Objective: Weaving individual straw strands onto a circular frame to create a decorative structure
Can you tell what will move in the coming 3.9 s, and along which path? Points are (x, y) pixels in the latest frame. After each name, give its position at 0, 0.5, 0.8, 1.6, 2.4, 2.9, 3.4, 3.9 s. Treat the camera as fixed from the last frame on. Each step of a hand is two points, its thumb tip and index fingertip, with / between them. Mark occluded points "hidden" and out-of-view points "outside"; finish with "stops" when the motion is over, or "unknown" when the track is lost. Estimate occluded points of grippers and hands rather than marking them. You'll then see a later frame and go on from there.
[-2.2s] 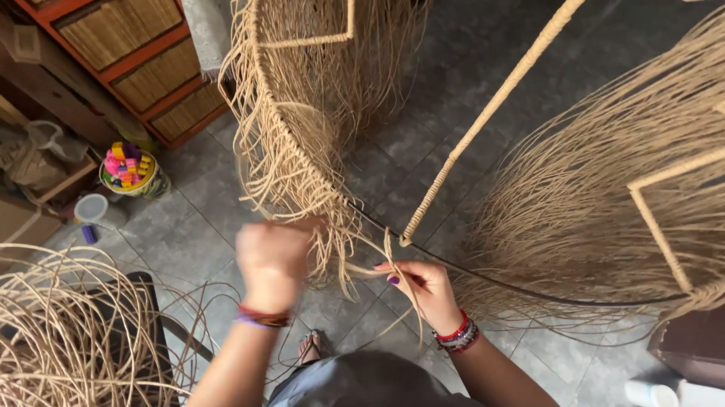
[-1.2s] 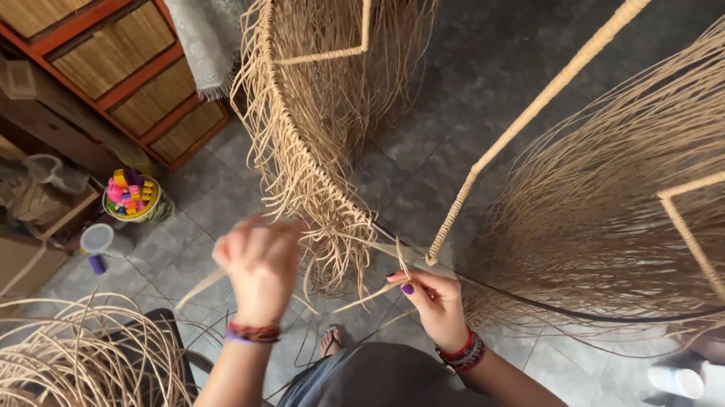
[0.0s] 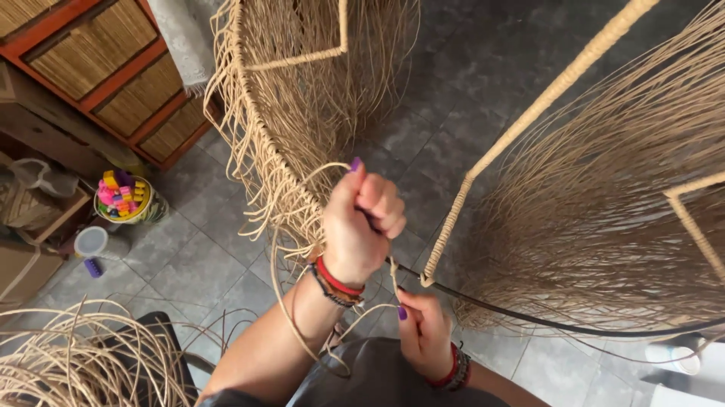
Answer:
long tan straw strand: (393, 271) (414, 268) (426, 266) (400, 244) hidden hidden hidden hidden
left hand: (355, 164)/(356, 207) (373, 196)/(377, 233) (379, 282)/(381, 322) (402, 283)/(410, 280) outside/(318, 387) outside outside outside
right hand: (402, 310)/(401, 292) (422, 306)/(418, 291) (408, 322)/(407, 316) (452, 262)/(456, 258) outside outside outside outside

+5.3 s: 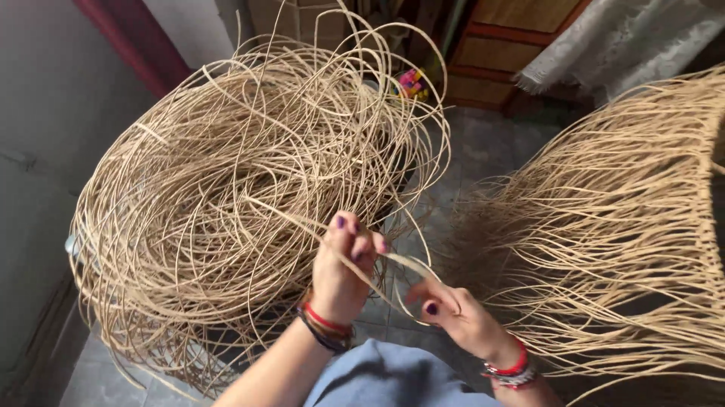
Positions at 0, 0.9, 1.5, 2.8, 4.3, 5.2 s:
long tan straw strand: (402, 261) (426, 262) (407, 251) (365, 241) (588, 367) outside
left hand: (345, 224)/(352, 232) (448, 264)/(454, 270) (383, 226)/(397, 238) (320, 214)/(346, 213) (580, 309)/(572, 333) outside
right hand: (426, 303)/(412, 305) (461, 283)/(444, 264) (435, 272)/(425, 267) (394, 260)/(388, 265) outside/(597, 402) outside

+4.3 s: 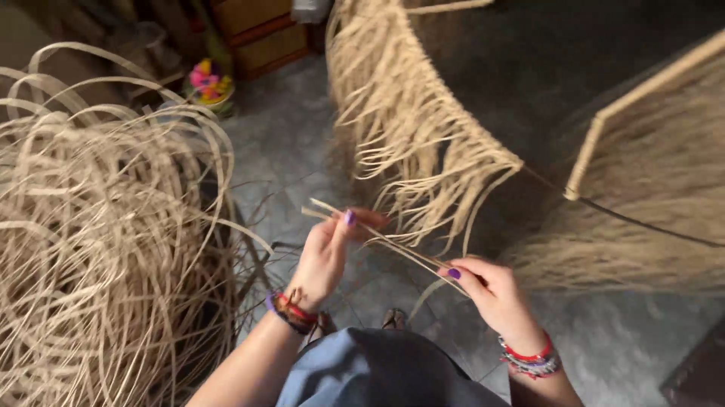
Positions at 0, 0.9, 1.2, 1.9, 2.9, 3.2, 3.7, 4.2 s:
long tan straw strand: (408, 251) (476, 282) (482, 247) (488, 266) (520, 241) (526, 228) (506, 130) (527, 183)
left hand: (354, 219)/(373, 238) (466, 299)/(479, 259) (394, 234)/(399, 223) (470, 285)/(488, 234) (477, 232)/(481, 234) (494, 224)/(498, 219) (500, 213)/(519, 180) (503, 214)/(499, 218)
right hand: (455, 270)/(443, 266) (480, 289)/(486, 296) (560, 300)/(549, 299) (510, 275)/(509, 285) (556, 258)/(547, 258) (562, 247)/(559, 247) (550, 156)/(544, 147) (536, 203)/(559, 176)

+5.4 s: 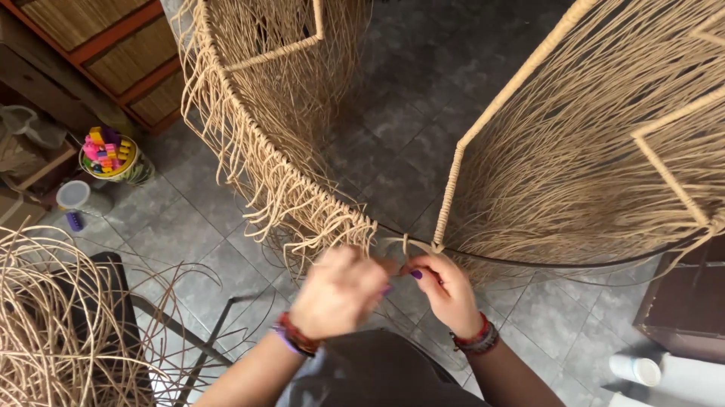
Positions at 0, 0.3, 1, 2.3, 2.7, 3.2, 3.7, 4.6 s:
long tan straw strand: (406, 246) (401, 262) (387, 256) (382, 253) (377, 252) (367, 238) (377, 233) (354, 239)
left hand: (375, 285)/(379, 274) (323, 257)/(333, 248) (302, 229)/(301, 244) (209, 238)/(208, 235) (368, 248)/(387, 240) (358, 190)/(365, 193) (373, 177)/(376, 181) (326, 262)/(331, 289)
right hand: (418, 270)/(408, 270) (410, 269)/(397, 272) (391, 267)/(380, 266) (385, 264)/(370, 267) (387, 258)/(381, 258) (374, 270)/(371, 262) (380, 274)/(379, 266) (361, 278)/(364, 269)

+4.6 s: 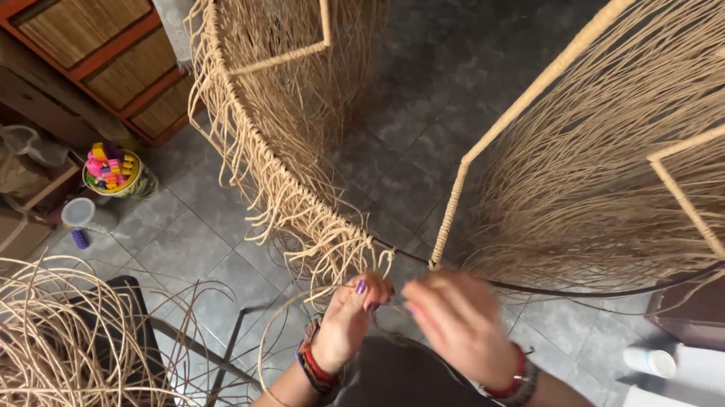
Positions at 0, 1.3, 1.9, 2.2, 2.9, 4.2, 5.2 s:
left hand: (362, 286)/(368, 313) outside/(302, 376) outside outside outside outside outside
right hand: (399, 301)/(403, 292) outside/(309, 390) outside outside outside outside outside

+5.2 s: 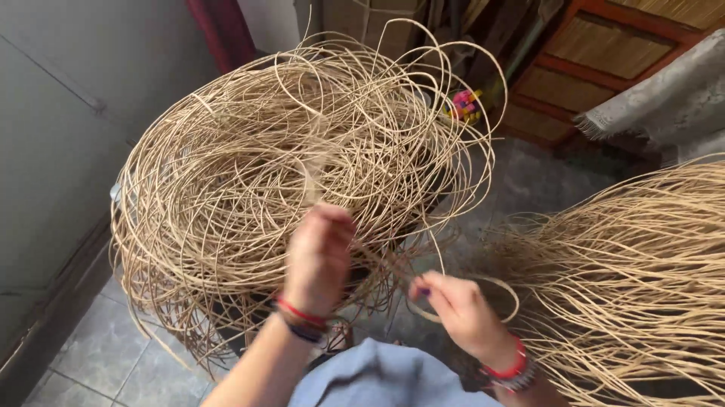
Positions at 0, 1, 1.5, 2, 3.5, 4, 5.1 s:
long tan straw strand: (383, 262) (383, 251) (394, 252) (397, 258) (488, 362) outside outside
left hand: (323, 213)/(329, 213) (348, 236)/(365, 231) (372, 240)/(397, 238) (335, 226)/(369, 218) (498, 354)/(519, 357) outside outside
right hand: (427, 287)/(413, 297) (410, 271)/(391, 270) (408, 269)/(395, 271) (441, 285)/(423, 290) (486, 388)/(461, 371) outside outside

